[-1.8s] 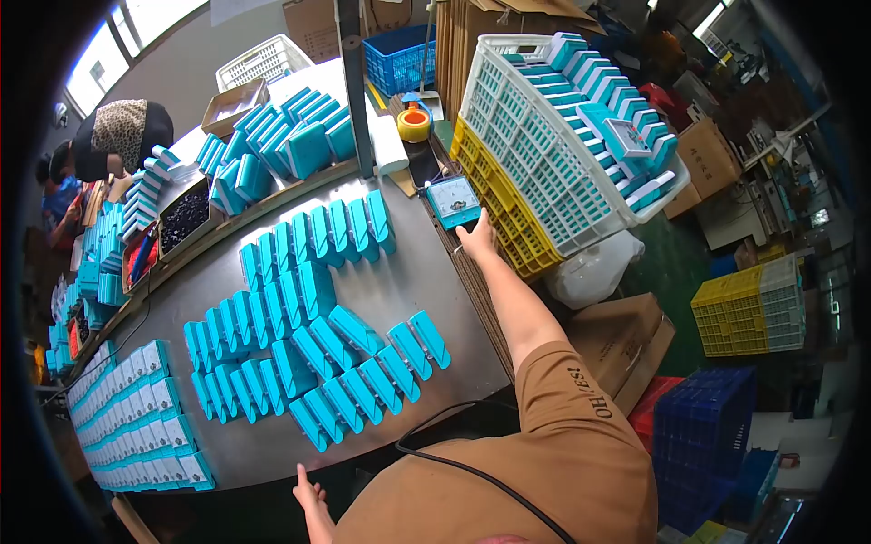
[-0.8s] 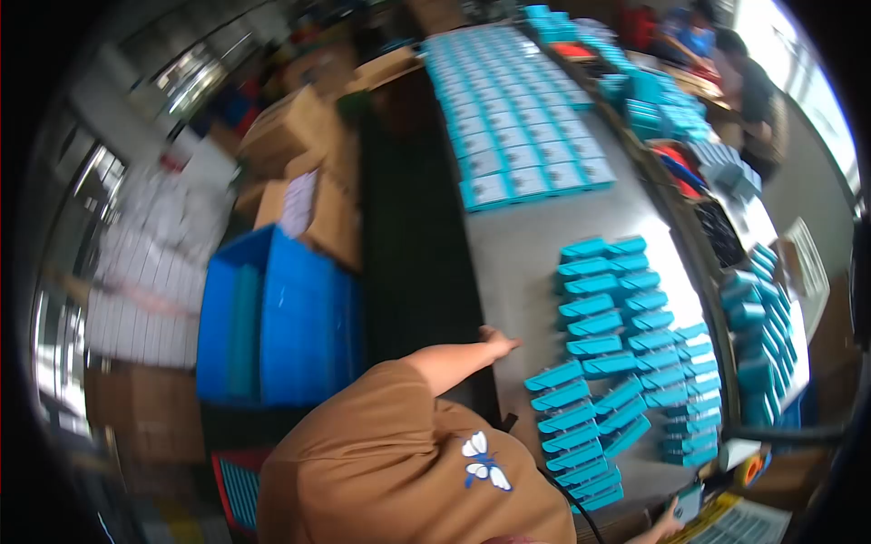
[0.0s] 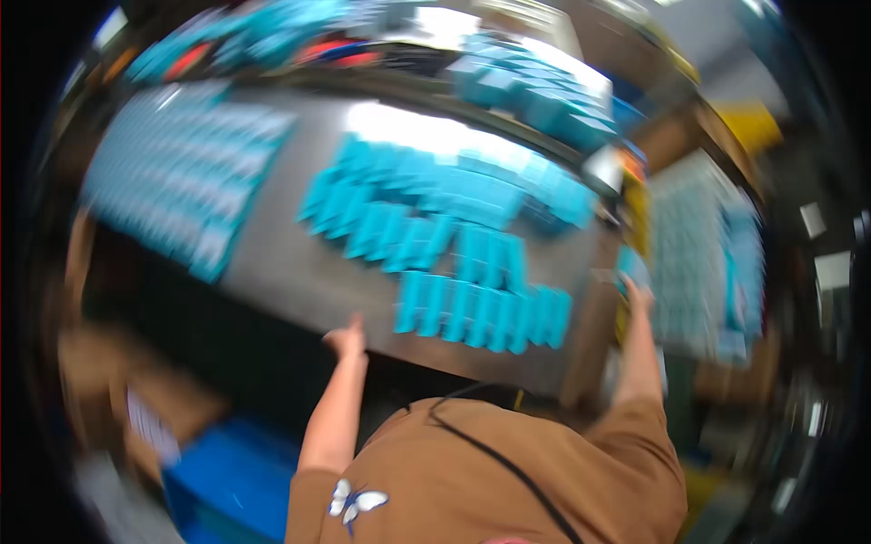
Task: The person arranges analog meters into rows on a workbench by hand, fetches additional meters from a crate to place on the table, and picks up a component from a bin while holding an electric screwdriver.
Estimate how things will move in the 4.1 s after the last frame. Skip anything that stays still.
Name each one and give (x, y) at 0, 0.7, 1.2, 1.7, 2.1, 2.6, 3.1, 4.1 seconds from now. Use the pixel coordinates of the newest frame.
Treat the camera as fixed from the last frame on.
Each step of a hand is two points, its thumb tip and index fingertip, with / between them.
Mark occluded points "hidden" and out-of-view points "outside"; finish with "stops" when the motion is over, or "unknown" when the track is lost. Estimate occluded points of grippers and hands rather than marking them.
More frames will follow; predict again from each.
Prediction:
teal analog meter: (630, 269) (540, 515) outside (622, 535) (623, 505) (635, 497) outside hidden
left hand: (360, 315)/(347, 326) (353, 293)/(356, 297) (443, 403)/(435, 398) (630, 535)/(623, 520) (627, 506)/(623, 496) (641, 504)/(637, 487) outside (605, 501)/(606, 493)
right hand: (621, 276)/(636, 281) (533, 517)/(536, 522) outside outside/(634, 533) outside outside outside (590, 535)/(589, 528)

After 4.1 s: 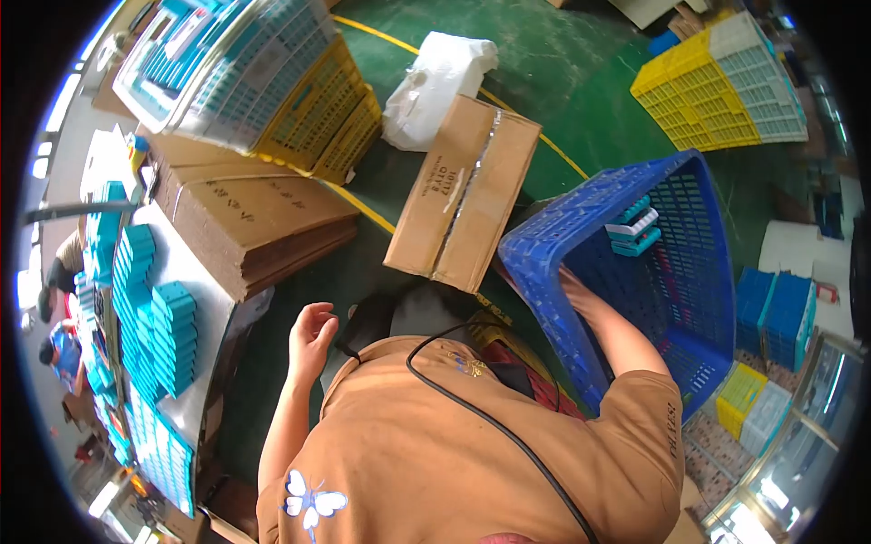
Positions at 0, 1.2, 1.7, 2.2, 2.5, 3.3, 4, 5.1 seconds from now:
teal analog meter: hidden (163, 393) (164, 387) (149, 434) (155, 458) (123, 414) (127, 409) (129, 407)
teal analog meter: hidden (168, 368) (168, 368) (167, 368) (170, 368) (129, 418) (126, 398) (126, 398)
teal analog meter: hidden (170, 351) (170, 351) (168, 356) (169, 359) (123, 412) (126, 381) (125, 389)
left hand: (335, 321)/(331, 308) (194, 431)/(191, 425) (172, 395)/(149, 381) (155, 440)/(139, 428) (155, 465)/(148, 453) (125, 419)/(114, 412) (131, 406)/(124, 399) (128, 401)/(120, 396)
right hand: (544, 287)/(537, 279) (173, 391)/(157, 373) (164, 389)/(152, 364) (171, 379)/(151, 364) (174, 378)/(156, 367) (119, 418)/(122, 408) (123, 382)/(123, 372) (156, 414)/(155, 407)

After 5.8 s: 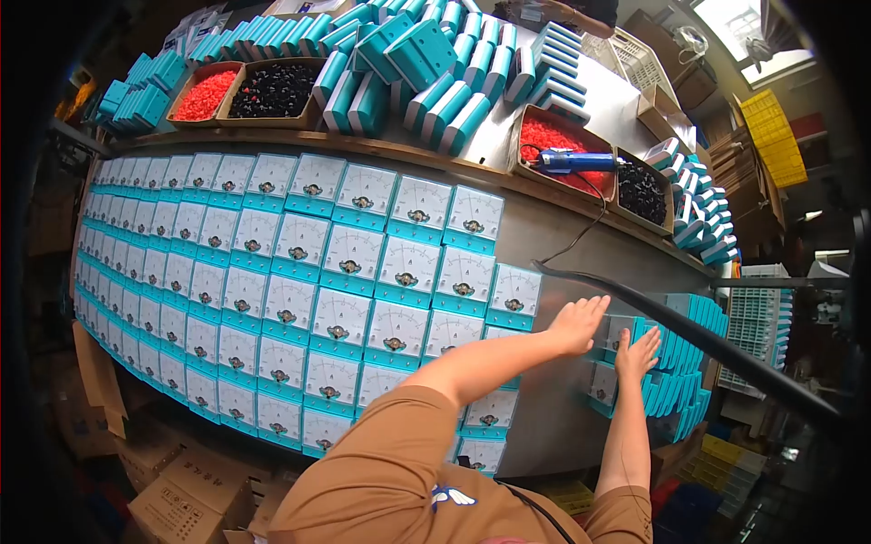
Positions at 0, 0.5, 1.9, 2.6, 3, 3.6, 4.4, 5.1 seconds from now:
teal analog meter: (619, 336) (622, 334) (522, 233) stops
teal analog meter: (642, 340) (642, 340) (564, 247) stops
left hand: (590, 341)/(606, 297) (613, 351)/(620, 310) (403, 210)/(402, 178) (439, 248)/(444, 217) (586, 409)/(606, 370) (616, 414)/(616, 379) unknown
right hand: (624, 331)/(657, 327) (639, 335)/(655, 328) (590, 327)/(593, 314) (623, 424)/(636, 413) (621, 397)/(644, 383) stops

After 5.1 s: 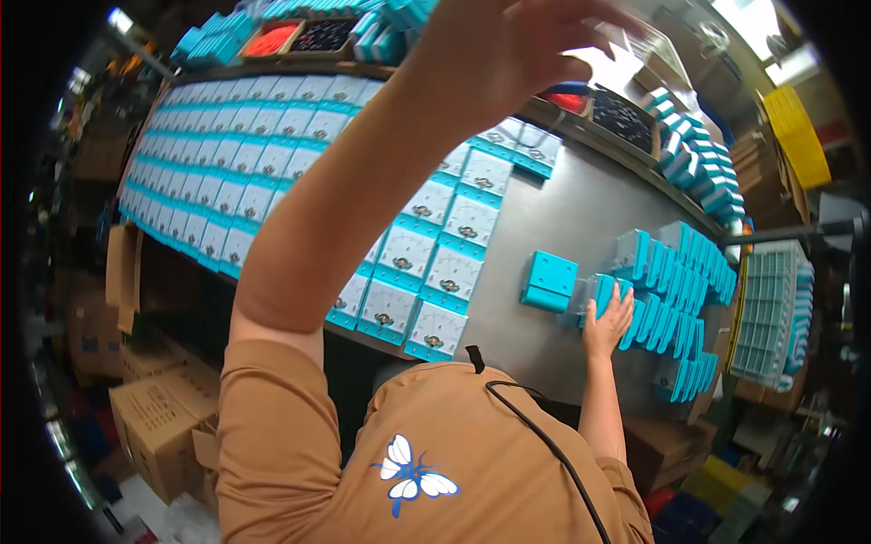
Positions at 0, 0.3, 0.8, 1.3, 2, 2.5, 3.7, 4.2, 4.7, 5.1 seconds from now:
teal analog meter: (550, 282) (550, 282) (554, 276) (540, 189) (535, 192) stops
teal analog meter: (599, 296) (599, 296) (605, 296) (589, 247) (576, 165) stops
teal analog meter: (622, 299) (622, 299) (620, 297) (605, 241) (621, 189) (610, 183) stops
teal analog meter: hidden (633, 254) (633, 254) (633, 254) (633, 254) (633, 254) (569, 212) stops
teal analog meter: hidden (652, 264) (652, 264) (652, 264) (654, 258) (656, 254) (642, 239) (606, 226) stops
teal analog meter: hidden hidden (622, 324) (622, 324) (622, 324) (622, 324) (622, 324) (622, 324) (626, 319) (523, 240)
left hand: outside (584, 225)/(604, 208) (556, 307)/(596, 258) (532, 218)/(547, 156) (517, 212)/(529, 159) (588, 256)/(599, 213) (564, 215)/(590, 193) (577, 243)/(589, 216) (613, 329)/(634, 290) (510, 252)/(541, 214)
right hand: (592, 303)/(619, 284) (582, 302)/(625, 286) (594, 308)/(630, 283) (607, 244)/(633, 235) (627, 185)/(638, 193) (653, 239)/(676, 226) (637, 255)/(659, 237) (642, 253)/(658, 236) (643, 326)/(673, 324) (634, 320)/(668, 305)

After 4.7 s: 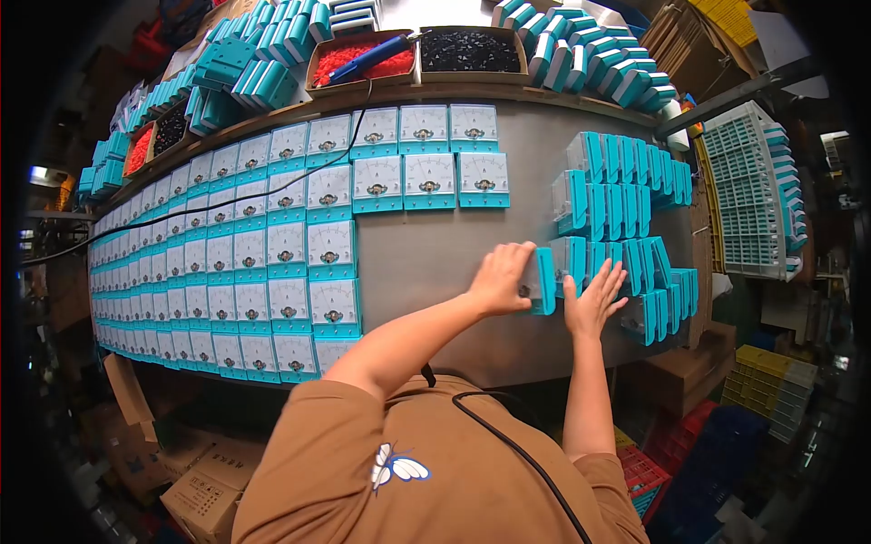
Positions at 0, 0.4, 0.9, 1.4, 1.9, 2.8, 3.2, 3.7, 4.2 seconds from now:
teal analog meter: (539, 280) (386, 240) (378, 240) stops
teal analog meter: (572, 262) (557, 260) (469, 246) (437, 238) stops
teal analog meter: (596, 260) (596, 260) (596, 260) (519, 253) (486, 234) stops
teal analog meter: (614, 258) (614, 258) (614, 258) (614, 258) (614, 258) (539, 324) (386, 302) stops
teal analog meter: hidden hidden (628, 267) (628, 267) (628, 267) (621, 261) (555, 296) (435, 301) (434, 300)
teal analog meter: hidden hidden (644, 264) (644, 264) (644, 264) (636, 256) (580, 284) (512, 310) (491, 296)
left hand: (526, 298)/(532, 244) (376, 258)/(391, 206) (406, 306)/(402, 264) (439, 288)/(461, 248) (424, 274)/(454, 244) (526, 338)/(529, 291) (387, 321)/(388, 274) (406, 359)/(426, 330) (492, 354)/(506, 322)
right hand: (568, 278)/(611, 261) (554, 275)/(589, 244) (482, 242)/(499, 227) (515, 267)/(548, 229) (506, 247)/(519, 235) (611, 274)/(650, 251) (574, 298)/(616, 278) (515, 317)/(524, 307) (596, 334)/(624, 308)

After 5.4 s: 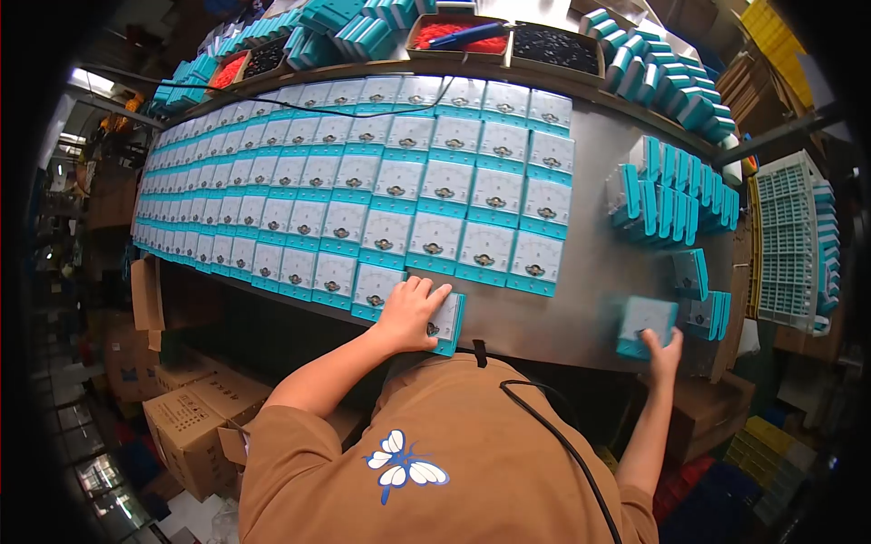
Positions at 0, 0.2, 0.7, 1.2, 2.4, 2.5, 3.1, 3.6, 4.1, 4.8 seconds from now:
teal analog meter: (438, 321) (431, 307) (424, 297) (425, 296) (404, 301) stops
teal analog meter: (627, 335) (499, 332) (497, 316) (478, 312) (439, 312) stops
teal analog meter: (649, 326) (527, 329) (533, 320) (539, 328) (521, 305) (521, 305) (521, 305) (525, 314) (567, 314) (567, 314)
teal analog meter: (690, 273) (690, 273) (690, 273) (690, 273) (690, 273) (690, 273) (690, 273) (690, 273) (691, 272) (630, 307)
left hand: (434, 335)/(448, 286) (424, 322)/(434, 275) (445, 341)/(472, 307) (437, 334)/(466, 311) (462, 115)/(454, 85) (461, 115)/(453, 85) (424, 128)/(404, 99) (509, 321)/(527, 280) (685, 302)/(705, 273) (649, 316)/(675, 274)
right hand: (646, 333)/(664, 323) (534, 335)/(544, 319) (545, 327)/(545, 318) (550, 332)/(553, 328) (509, 126)/(520, 100) (510, 126)/(521, 100) (514, 127)/(526, 100) (605, 278)/(622, 249) (705, 317)/(738, 304) (706, 322)/(715, 313)

